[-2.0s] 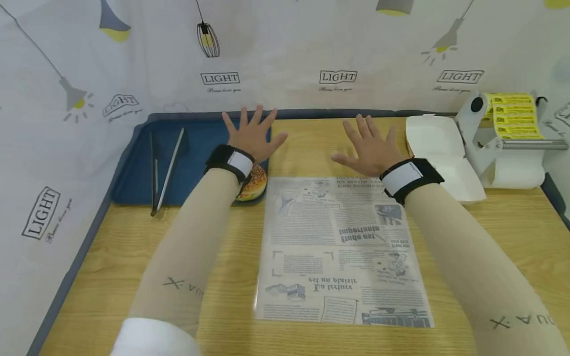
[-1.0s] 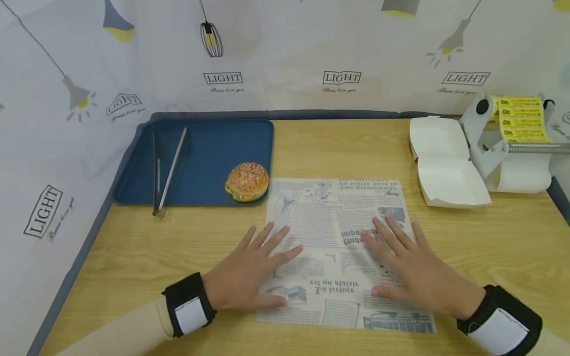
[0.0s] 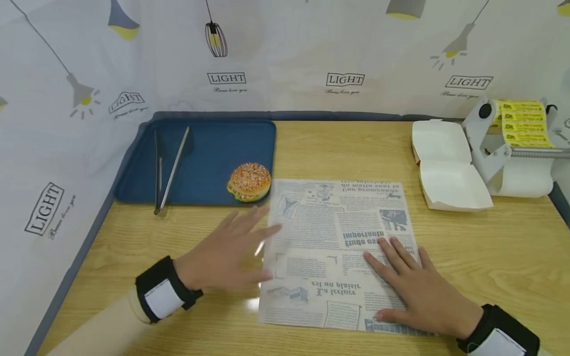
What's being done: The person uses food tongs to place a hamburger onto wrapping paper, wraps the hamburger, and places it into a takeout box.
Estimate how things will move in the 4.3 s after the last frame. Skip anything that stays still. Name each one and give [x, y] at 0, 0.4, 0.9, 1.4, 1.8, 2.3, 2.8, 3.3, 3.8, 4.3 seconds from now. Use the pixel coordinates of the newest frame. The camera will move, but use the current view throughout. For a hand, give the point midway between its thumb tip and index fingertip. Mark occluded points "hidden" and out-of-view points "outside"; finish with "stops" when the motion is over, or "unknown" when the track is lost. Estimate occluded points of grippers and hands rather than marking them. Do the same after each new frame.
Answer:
metal food tongs: [173, 171] [173, 171] [173, 171] [173, 167] [166, 163] [187, 154] [250, 183] [301, 215] [316, 231] [322, 231]
left hand: [276, 245] [187, 154] [184, 153] [179, 155] [171, 147] [190, 141] [248, 167] [299, 195] [301, 195] [299, 212]

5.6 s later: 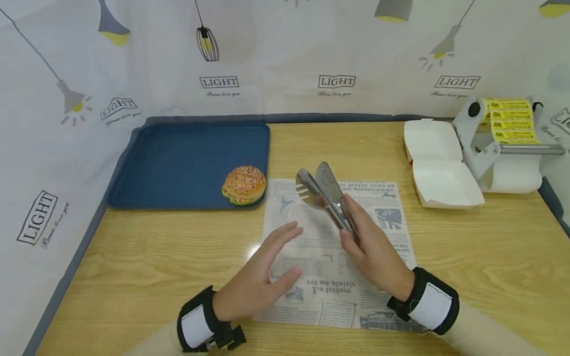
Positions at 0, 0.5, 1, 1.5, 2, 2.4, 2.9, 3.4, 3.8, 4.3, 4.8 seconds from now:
metal food tongs: [343, 217] [342, 211] [304, 186] [286, 182] [285, 181] [283, 180] [286, 175] [314, 181] [354, 212] [392, 228] [392, 232]
sesame bun hamburger: [244, 185] [244, 185] [244, 185] [244, 185] [244, 187] [244, 186] [242, 180] [264, 184] [301, 214] [337, 227] [337, 231]
left hand: [303, 242] [284, 281] unknown
right hand: [339, 211] [330, 201] [294, 180] [279, 178] [279, 180] [278, 182] [280, 178] [306, 185] [343, 210] [377, 226] [377, 229]

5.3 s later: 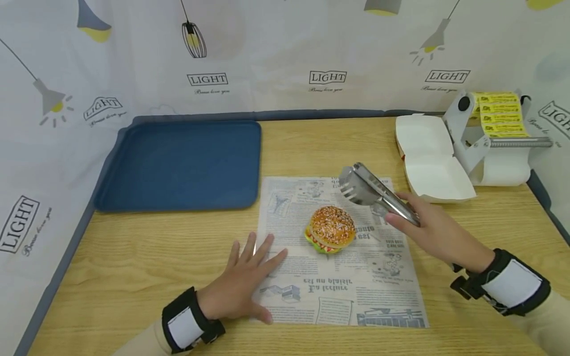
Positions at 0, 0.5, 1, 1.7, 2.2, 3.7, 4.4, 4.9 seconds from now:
metal food tongs: [398, 208] [375, 193] [357, 194] [328, 210] [302, 215] [193, 182] [154, 176] [143, 178]
left hand: [280, 279] [280, 278] [309, 243] [301, 215] [295, 220] [188, 184] [152, 174] [142, 175]
right hand: [383, 203] [361, 186] [342, 188] [326, 192] [320, 205] [375, 263] unknown

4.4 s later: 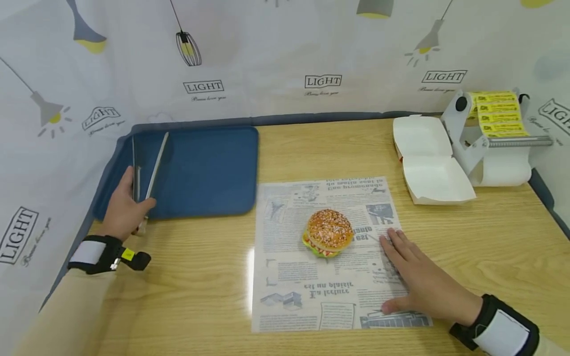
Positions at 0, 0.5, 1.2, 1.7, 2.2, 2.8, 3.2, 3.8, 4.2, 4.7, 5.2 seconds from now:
metal food tongs: [151, 183] [141, 185] stops
left hand: [150, 181] [140, 182] [139, 183] [170, 151] [280, 188] [325, 187] [344, 187] [345, 185] [337, 169] [322, 202] [317, 228]

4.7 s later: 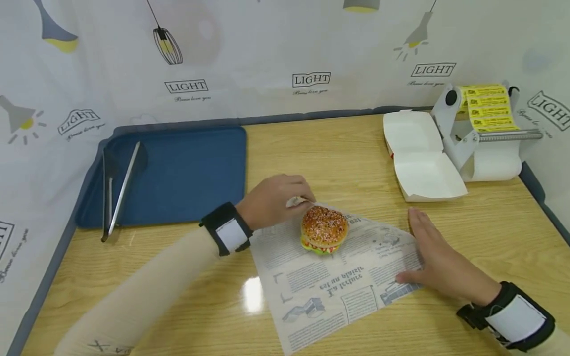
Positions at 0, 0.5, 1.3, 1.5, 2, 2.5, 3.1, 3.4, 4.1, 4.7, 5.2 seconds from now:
newsprint-pattern wrapping paper: [332, 258] [332, 258] [335, 258] [335, 258] [338, 251] [342, 249] [344, 249] [344, 249] [345, 248] [344, 235] [344, 234]
left hand: [313, 203] [309, 229] [327, 241] [331, 245] [327, 231] [333, 231] [334, 236] [334, 236] [334, 238] [330, 238] [335, 236]
right hand: [397, 240] [398, 240] [400, 234] [400, 233] [402, 234] [331, 293] [342, 290] [345, 279] [363, 266] [354, 229] [349, 219]

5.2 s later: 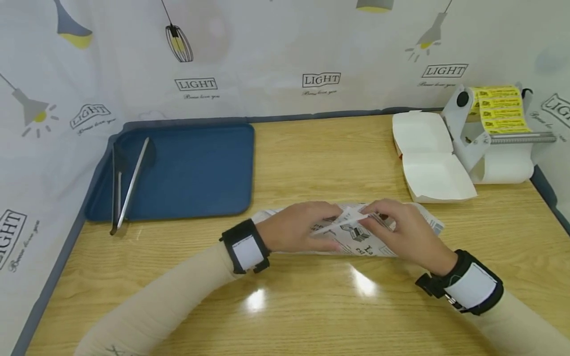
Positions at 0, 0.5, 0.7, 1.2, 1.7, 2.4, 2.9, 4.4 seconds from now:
newsprint-pattern wrapping paper: [353, 233] [354, 232] [356, 234] [355, 235] [354, 234] [351, 234] [356, 236] [365, 238]
left hand: [343, 235] [339, 249] [340, 243] [343, 223] [343, 200] [332, 204] [348, 234] [346, 241]
right hand: [357, 219] [363, 242] [365, 226] [360, 212] [354, 210] [352, 210] [349, 210] [409, 209]

